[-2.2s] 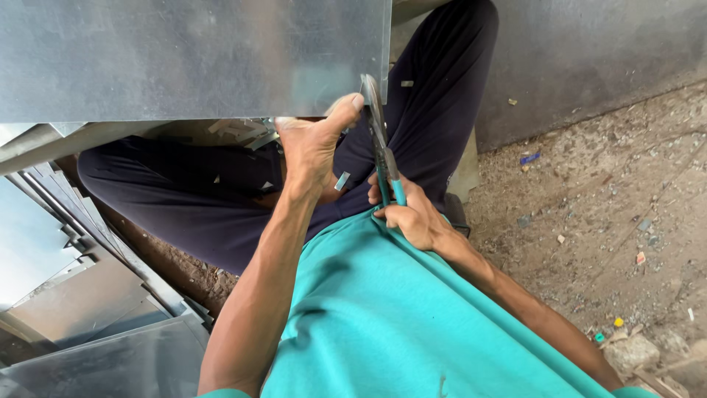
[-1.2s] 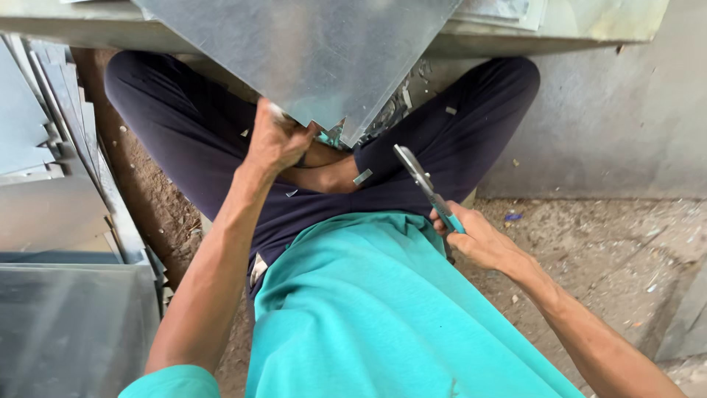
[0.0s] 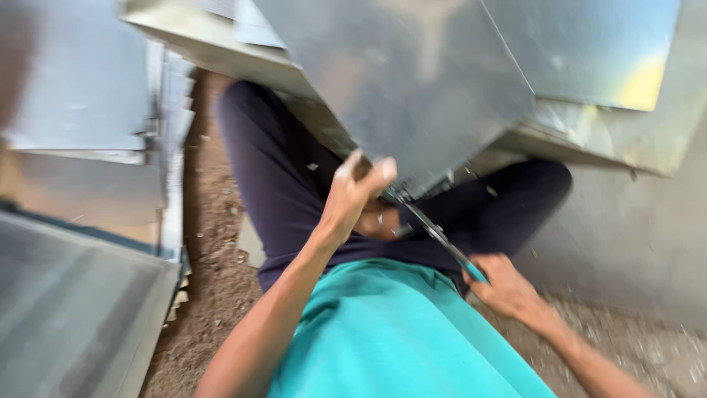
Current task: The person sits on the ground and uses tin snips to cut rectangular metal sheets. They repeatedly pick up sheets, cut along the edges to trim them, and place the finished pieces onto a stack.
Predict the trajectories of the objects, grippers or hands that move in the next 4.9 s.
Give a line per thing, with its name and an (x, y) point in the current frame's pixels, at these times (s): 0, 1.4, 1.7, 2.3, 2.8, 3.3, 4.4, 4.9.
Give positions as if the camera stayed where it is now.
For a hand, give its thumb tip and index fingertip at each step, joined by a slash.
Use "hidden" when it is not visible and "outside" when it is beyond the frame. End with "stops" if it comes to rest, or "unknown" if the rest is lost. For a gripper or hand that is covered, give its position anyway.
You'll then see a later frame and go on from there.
tin snips with teal handles: (442, 239) (367, 221) (360, 213) (344, 156) (384, 172) (401, 221) (386, 213) (387, 214)
rectangular shiny metal sheet: (398, 66) outside (390, 22) (383, 20) (378, 18) (346, 35) (363, 43) (363, 43)
left hand: (390, 166)/(382, 146) (229, 71)/(230, 73) (255, 152)/(255, 146) (252, 141)/(231, 143) (247, 92)/(243, 83) (311, 80)/(322, 112) (292, 151)/(281, 147) (280, 162)/(284, 152)
right hand: (468, 270)/(468, 268) (372, 257)/(364, 251) (393, 251)/(373, 231) (385, 182)/(368, 176) (423, 192)/(415, 191) (404, 265)/(404, 263) stops

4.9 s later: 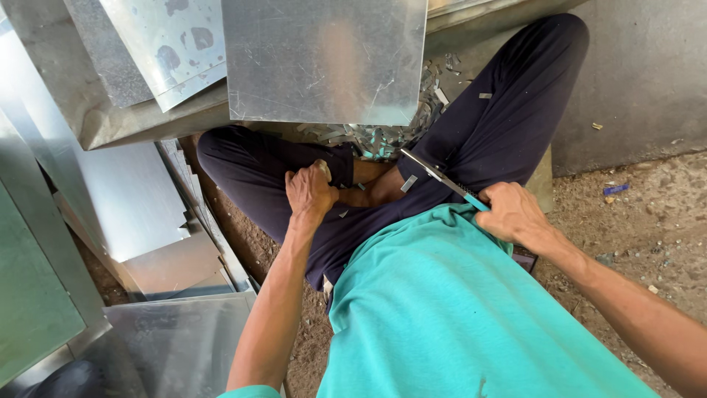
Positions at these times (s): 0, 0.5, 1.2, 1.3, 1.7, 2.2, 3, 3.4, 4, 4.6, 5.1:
left hand: (325, 185)/(324, 175) (350, 183)/(335, 169) (356, 188)/(363, 178) (355, 187)/(362, 178) (349, 186)/(363, 177) (354, 188)/(361, 181) (328, 130)/(321, 142) (338, 192)/(347, 190) (337, 185)/(349, 188) (342, 193)/(355, 190) (345, 193)/(350, 188)

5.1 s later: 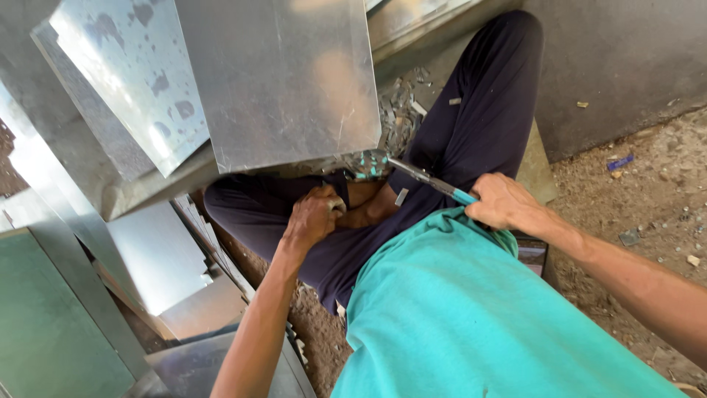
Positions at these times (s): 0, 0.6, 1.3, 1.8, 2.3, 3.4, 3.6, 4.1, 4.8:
tin snips with teal handles: (432, 181) (436, 182) (449, 172) (446, 180) (463, 184) (415, 156) (414, 152) (451, 159) (439, 144)
rectangular shiny metal sheet: (282, 72) (282, 72) (282, 72) (282, 72) (253, 67) (309, 76) (313, 76) (230, 96) (273, 77)
left hand: (337, 213)/(340, 208) (319, 149)/(312, 159) (421, 171)/(418, 150) (432, 107)/(432, 92) (210, 158)/(226, 163) (321, 164)/(321, 150) (295, 129)/(299, 156) (363, 116)/(370, 119) (399, 85)/(402, 78)
right hand: (473, 208)/(479, 211) (468, 213)/(478, 213) (471, 210)/(480, 213) (467, 214)/(469, 206) (473, 224)/(466, 220) (458, 186)/(455, 185) (456, 176)/(458, 173) (459, 217)/(443, 201) (441, 198)/(435, 200)

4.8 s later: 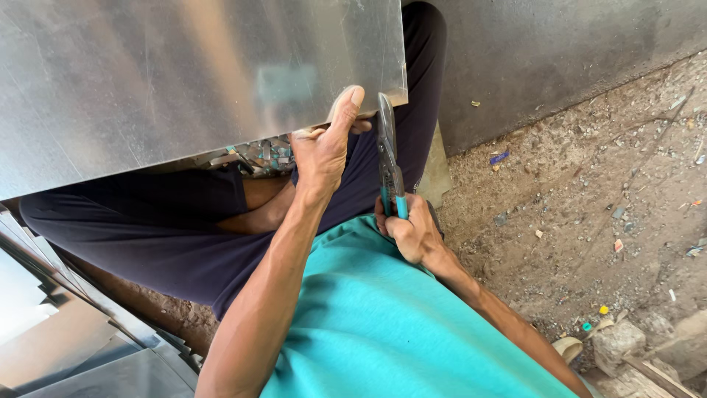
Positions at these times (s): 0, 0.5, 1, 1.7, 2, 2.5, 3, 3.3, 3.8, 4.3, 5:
tin snips with teal handles: (390, 164) (382, 202) (342, 181) (354, 187) (375, 190) (403, 174) (413, 177) (415, 161) (406, 147) (410, 153) (403, 153)
rectangular shiny metal sheet: (199, 72) (207, 98) (239, 84) (210, 95) (206, 74) (148, 33) (117, 20) (120, 1) (186, 10) (191, 7) (115, 23)
left hand: (356, 100)/(357, 90) (233, 154)/(231, 166) (275, 186)/(243, 150) (272, 196)/(228, 157) (260, 180)/(262, 176) (264, 150)/(265, 144) (266, 153)/(275, 141) (327, 113)/(331, 111) (388, 89)/(388, 85) (369, 95)/(372, 92) (360, 123)/(354, 112)
right hand: (391, 221)/(383, 221) (418, 248)/(396, 226) (388, 223)/(363, 203) (399, 226)/(397, 222) (400, 234)/(397, 230) (419, 227)/(411, 227) (427, 223)/(415, 223) (417, 223)/(399, 202) (404, 211)/(388, 184) (442, 188)/(442, 189) (411, 202)/(407, 201)

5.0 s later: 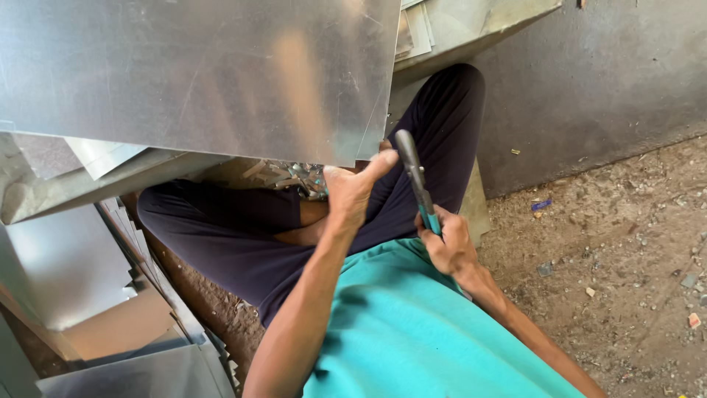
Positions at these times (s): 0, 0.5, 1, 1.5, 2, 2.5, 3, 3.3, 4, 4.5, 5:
tin snips with teal handles: (419, 186) (414, 196) (339, 220) (332, 213) (367, 202) (373, 198) (377, 195) (370, 190) (390, 196) (331, 189) (334, 181)
rectangular shiny metal sheet: (199, 66) (227, 67) (215, 114) (240, 120) (215, 149) (249, 136) (253, 149) (252, 150) (255, 91) (253, 94) (253, 103)
left hand: (379, 154)/(374, 144) (247, 157)/(272, 140) (223, 222)/(216, 214) (238, 219)/(226, 206) (241, 187)/(264, 217) (328, 158)/(331, 149) (331, 159)/(329, 149) (329, 170)/(330, 162) (292, 161)/(277, 159) (244, 199)/(215, 177) (247, 198)/(221, 177)
right hand: (423, 231)/(420, 230) (422, 240)/(415, 238) (376, 266)/(358, 249) (365, 254)/(355, 248) (392, 249)/(376, 233) (370, 255)/(362, 227) (371, 247)/(373, 242) (375, 245)/(364, 234) (408, 235)/(408, 233) (369, 232)/(353, 217) (372, 215)/(370, 212)

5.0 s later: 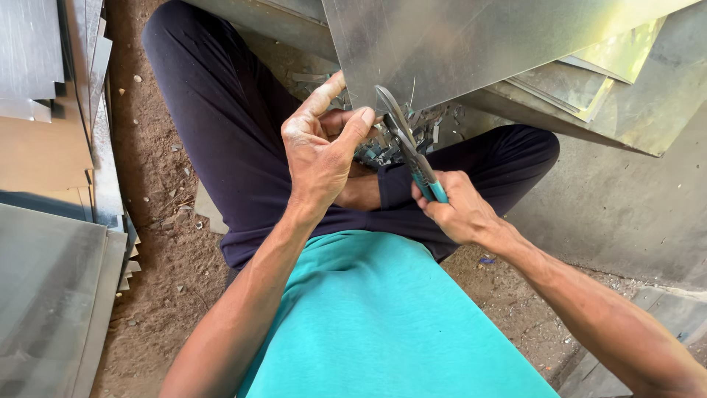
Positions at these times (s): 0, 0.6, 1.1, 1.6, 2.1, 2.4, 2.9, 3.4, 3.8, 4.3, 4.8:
tin snips with teal handles: (411, 153) (428, 164) (434, 163) (444, 215) (431, 208) (428, 207) (470, 204) (453, 194) (450, 204) (442, 198) (391, 194)
rectangular shiny metal sheet: (470, 35) (451, 46) (459, 46) (433, 20) (453, 12) outside (450, 34) (432, 31) (430, 37) (435, 39) (456, 71)
left hand: (369, 113)/(349, 70) (420, 115)/(408, 79) (415, 115)/(413, 90) (413, 113)/(417, 77) (414, 114)/(412, 106) (407, 126)/(412, 97) (448, 139)/(449, 145) (465, 136)/(467, 142) (461, 144)/(459, 140) (412, 121)/(406, 115) (361, 147)/(353, 137)
right hand: (428, 206)/(421, 201) (426, 224)/(412, 199) (430, 215)/(423, 209) (436, 261)/(428, 255) (431, 252)/(421, 251) (429, 250)/(419, 248) (439, 250)/(435, 242) (437, 245)/(428, 222) (432, 251)/(425, 233) (429, 248)/(417, 236) (415, 252)/(396, 230)

